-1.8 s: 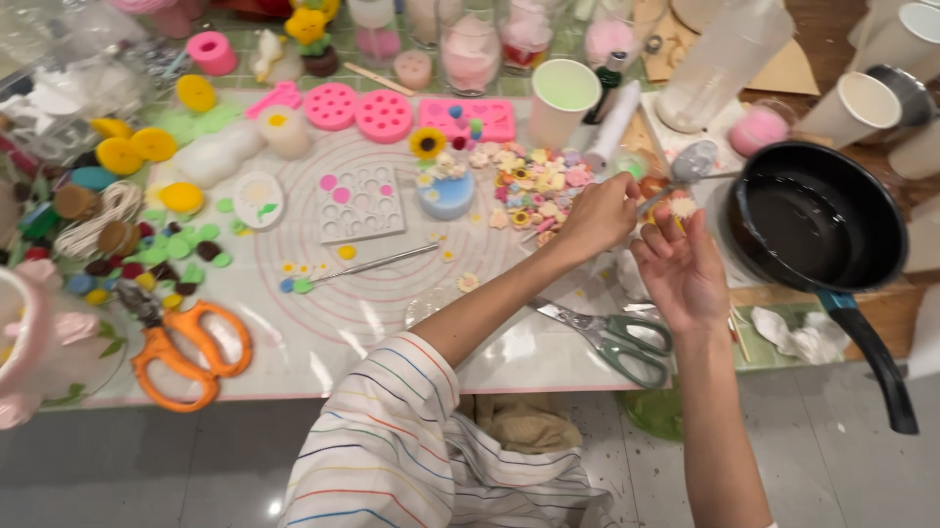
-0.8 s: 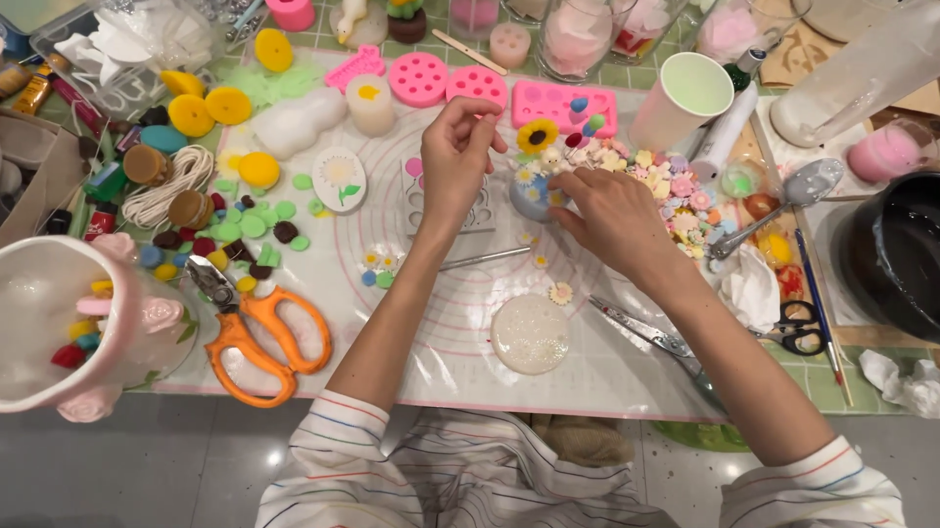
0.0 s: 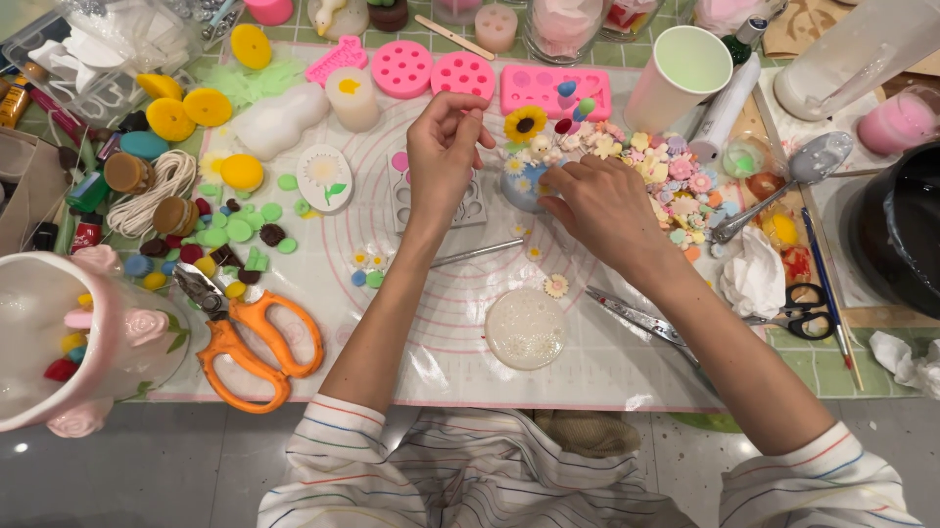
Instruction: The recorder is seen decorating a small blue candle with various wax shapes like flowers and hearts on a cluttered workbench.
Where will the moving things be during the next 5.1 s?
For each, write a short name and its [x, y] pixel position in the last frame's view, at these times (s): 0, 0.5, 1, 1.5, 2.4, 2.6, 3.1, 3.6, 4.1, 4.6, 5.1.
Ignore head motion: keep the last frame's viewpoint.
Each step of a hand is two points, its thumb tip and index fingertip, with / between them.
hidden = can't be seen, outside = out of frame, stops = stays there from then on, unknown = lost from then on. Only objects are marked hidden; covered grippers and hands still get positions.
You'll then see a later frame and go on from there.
small white wax daisy: hidden hidden hidden hidden hidden hidden [568, 212] [568, 212] [566, 220] [581, 189] [565, 184]
left hand: [477, 111]/[486, 105] [478, 112]/[487, 107] [480, 115]/[488, 111] [481, 117]/[489, 113] [523, 179]/[514, 173] [523, 179]/[512, 174] [503, 178]/[499, 171] [495, 176]/[492, 172] [494, 171]/[490, 169] stops
right hand: [544, 206]/[551, 191] [544, 205]/[550, 193] [546, 206]/[548, 192] [550, 207]/[552, 180] [554, 199]/[546, 186] [553, 197]/[546, 186] [591, 186]/[582, 166] [570, 225]/[576, 203] [570, 237]/[575, 217] [585, 206]/[592, 182] [568, 200]/[570, 178]

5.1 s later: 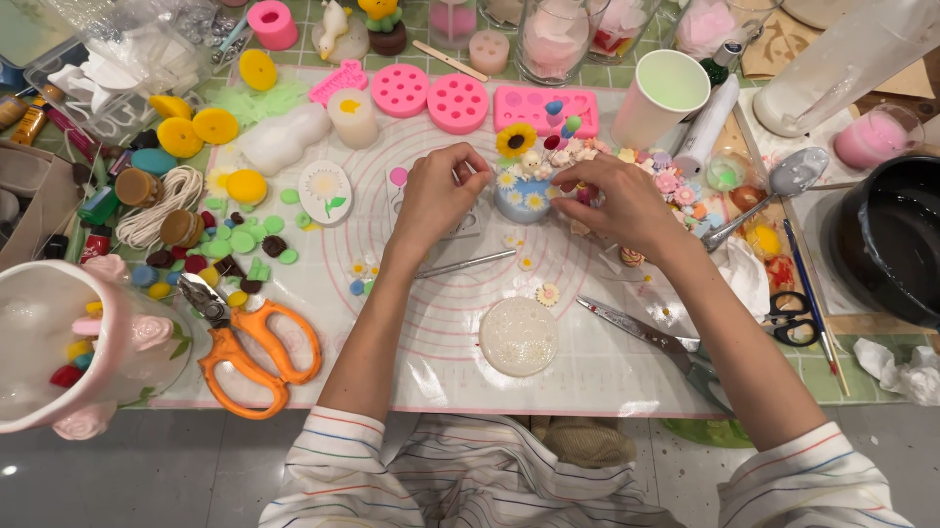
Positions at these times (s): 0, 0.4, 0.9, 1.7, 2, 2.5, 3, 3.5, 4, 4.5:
metal spoon: [770, 197] [770, 197] [770, 197] [770, 197] [770, 197] [770, 197] [760, 193] [758, 199] [917, 124] [932, 193]
small white wax daisy: [554, 192] [552, 190] [552, 189] [554, 193] [558, 194] [725, 228] [815, 290] [807, 291] [818, 292] [818, 295]
left hand: [486, 175]/[482, 175] [485, 176]/[480, 174] [485, 174]/[480, 174] [488, 179]/[484, 176] [491, 180]/[487, 177] [553, 183]/[546, 176] [735, 224]/[736, 214] [740, 219]/[738, 209] [926, 137]/[917, 134] outside
right hand: [557, 207]/[559, 187] [557, 204]/[560, 182] [556, 206]/[556, 179] [559, 212]/[547, 186] [565, 214]/[556, 191] [718, 256]/[714, 223] [832, 296]/[806, 276] [829, 296]/[799, 279] [835, 301]/[810, 282] [838, 301]/[808, 283]

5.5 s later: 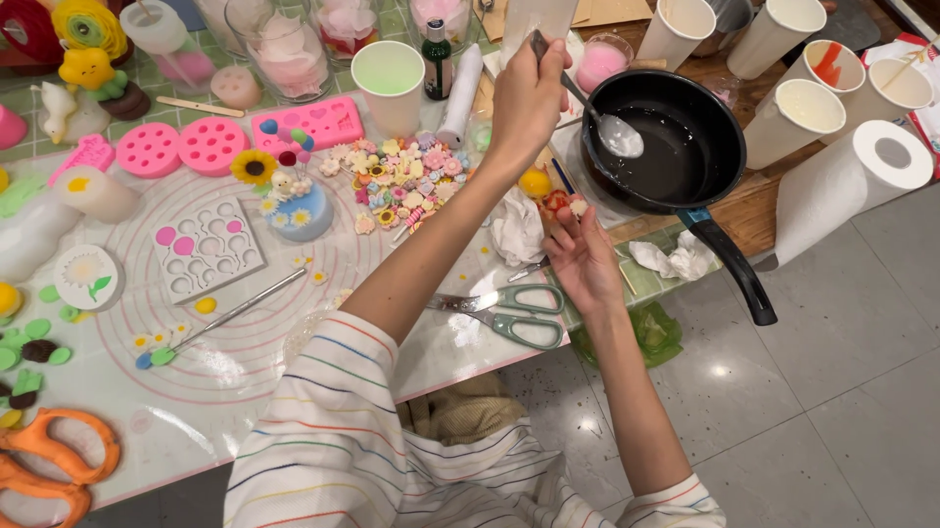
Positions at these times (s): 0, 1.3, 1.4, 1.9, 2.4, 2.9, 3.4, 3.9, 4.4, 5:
metal spoon: [587, 106] [515, 122] [513, 123] [519, 119] [511, 92] [506, 131] [513, 142] stops
small white wax daisy: [579, 207] [580, 183] [578, 184] [577, 183] [581, 182] [562, 180] [404, 154] [295, 200] stops
left hand: [560, 40]/[564, 66] [455, 37]/[475, 69] [460, 34]/[477, 71] [471, 26]/[484, 65] [436, 26]/[460, 53] [493, 136]/[489, 131] [427, 209]/[422, 189] [152, 194]/[155, 186] [161, 203]/[165, 196] [165, 208]/[169, 199]
right hand: [597, 208]/[574, 207] [600, 185]/[577, 185] [597, 185]/[577, 185] [597, 184]/[573, 184] [600, 184]/[578, 177] [586, 177]/[559, 173] [443, 123]/[424, 133] [299, 211]/[302, 194] [294, 212]/[283, 192] [304, 211]/[297, 199]

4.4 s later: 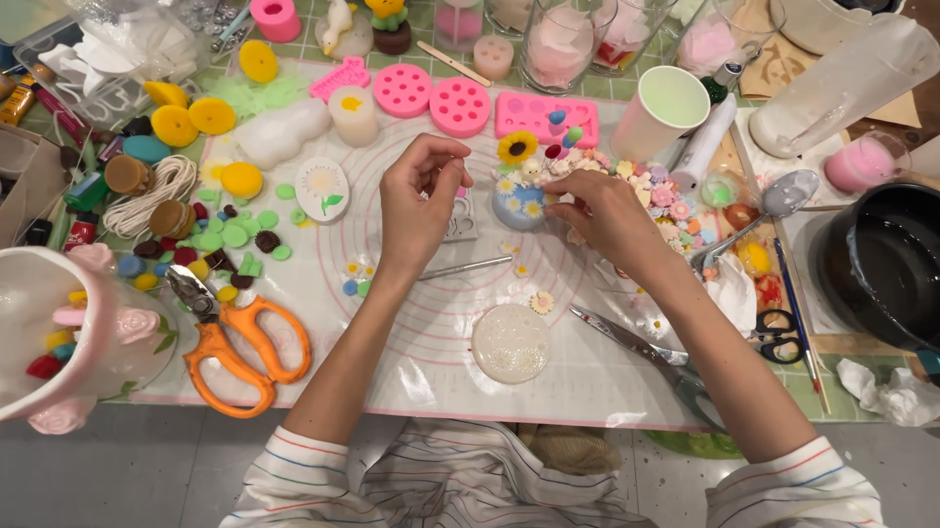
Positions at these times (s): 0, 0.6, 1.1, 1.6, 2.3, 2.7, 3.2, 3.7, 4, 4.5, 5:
left hand: [456, 162]/[462, 157] [456, 168]/[464, 161] [455, 168]/[463, 161] [456, 168]/[464, 162] [454, 170]/[461, 165] [456, 169]/[462, 164] [479, 185]/[488, 180] [473, 184]/[482, 180] [471, 183]/[480, 178] [473, 192]/[473, 187] [507, 250]/[498, 242]
right hand: [550, 212]/[547, 189] [555, 213]/[551, 198] [557, 210]/[549, 196] [556, 214]/[547, 198] [555, 217]/[548, 196] [564, 221]/[548, 199] [562, 219]/[548, 199] [563, 218]/[559, 195] [565, 223]/[554, 205] [556, 265]/[556, 256] [540, 278]/[534, 262]

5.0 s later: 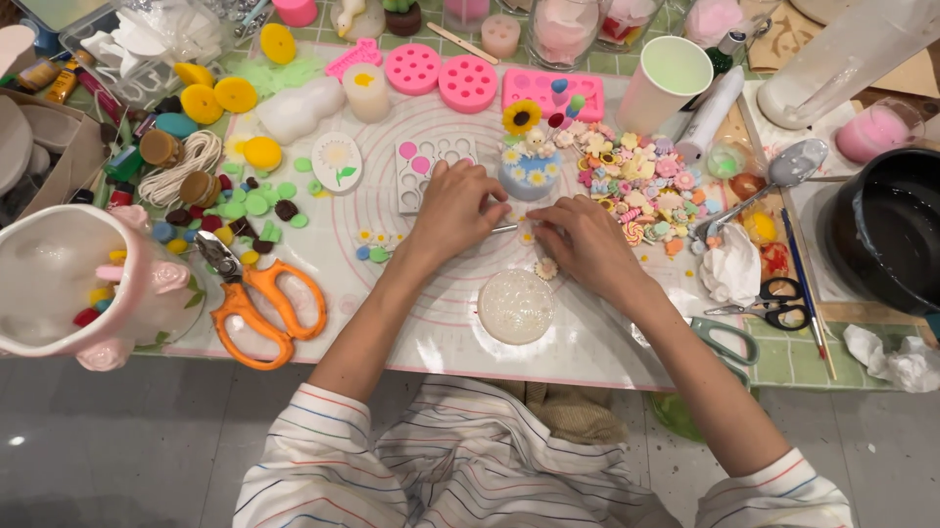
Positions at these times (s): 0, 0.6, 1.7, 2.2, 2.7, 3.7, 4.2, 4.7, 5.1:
small white wax daisy: [514, 216] [522, 213] [560, 160] [558, 158] stops
left hand: [507, 212]/[498, 204] [516, 210]/[514, 207] [506, 185]/[510, 184] [505, 184]/[507, 186] [496, 180]/[498, 180] stops
right hand: [538, 237]/[532, 222] [537, 231]/[534, 192] [568, 172]/[562, 149] [564, 167]/[557, 146] [565, 164]/[557, 150] [564, 167]/[559, 154] [568, 160]/[560, 147] stops

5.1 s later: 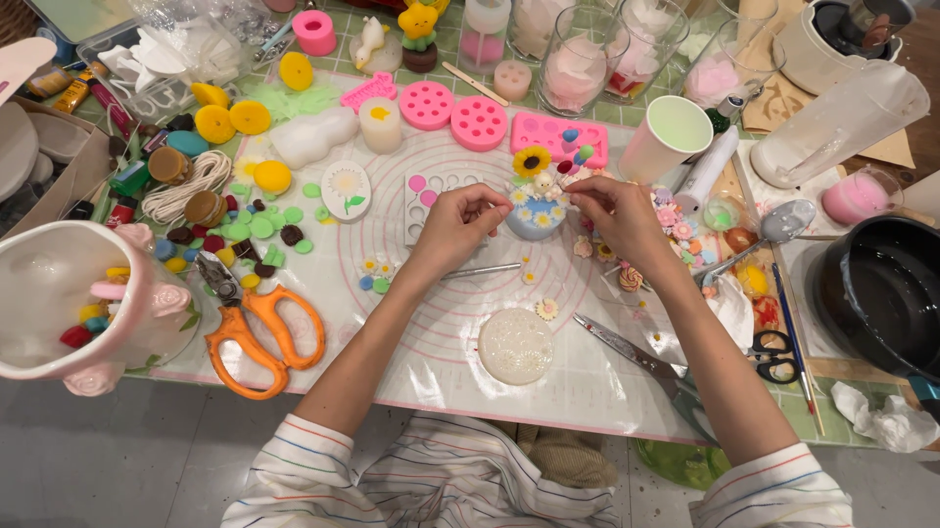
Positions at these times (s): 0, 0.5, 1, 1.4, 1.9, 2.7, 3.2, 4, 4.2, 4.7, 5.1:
small white wax daisy: [562, 194] [564, 194] [569, 194] [624, 240] [601, 222] [571, 198] [566, 206] [570, 209] [571, 208] [593, 210] [699, 265]
left hand: [506, 212]/[508, 212] [506, 211]/[508, 211] [502, 209]/[504, 209] [465, 189]/[467, 188] [478, 193]/[476, 183] [489, 220]/[492, 180] [499, 217]/[507, 174] [502, 207]/[518, 184] [503, 207]/[517, 185] [500, 196]/[509, 176] [700, 270]/[702, 253]
right hand: [577, 199]/[571, 192] [575, 203]/[568, 190] [584, 201]/[576, 190] [632, 252]/[624, 238] [643, 269]/[634, 255] [582, 200]/[571, 192] [580, 207]/[570, 197] [578, 218]/[575, 205] [580, 215]/[575, 206] [604, 219]/[598, 208] [705, 267]/[682, 260]

